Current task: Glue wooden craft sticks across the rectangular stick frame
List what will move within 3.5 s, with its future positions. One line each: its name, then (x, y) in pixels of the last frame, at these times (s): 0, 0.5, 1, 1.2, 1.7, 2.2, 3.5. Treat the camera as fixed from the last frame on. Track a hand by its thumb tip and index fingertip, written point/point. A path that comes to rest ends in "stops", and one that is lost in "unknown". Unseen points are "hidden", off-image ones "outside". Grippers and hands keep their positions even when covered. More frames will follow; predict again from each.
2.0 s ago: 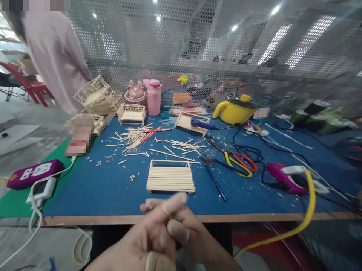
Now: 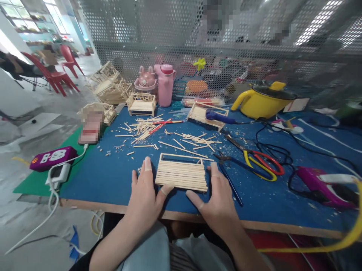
left hand: (168, 181)/(152, 157) (170, 179)/(161, 160) (166, 182)/(155, 159) (154, 176)/(150, 160) (153, 179)/(152, 167) (149, 176)/(146, 163) (153, 157)/(151, 146)
right hand: (188, 187)/(212, 160) (192, 182)/(202, 160) (198, 188)/(213, 161) (220, 172)/(217, 158) (194, 151)/(195, 148) (202, 150)/(194, 146) (223, 160)/(218, 161)

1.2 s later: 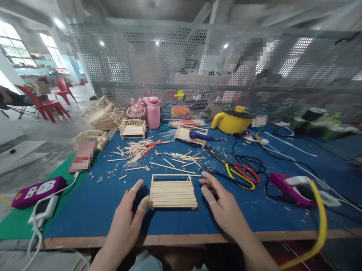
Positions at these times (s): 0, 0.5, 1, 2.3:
left hand: (145, 198)/(141, 182) (145, 201)/(143, 188) (141, 198)/(138, 186) (144, 179)/(141, 168)
right hand: (203, 186)/(200, 173) (182, 169)/(183, 166) (188, 167)/(181, 164) (204, 175)/(200, 176)

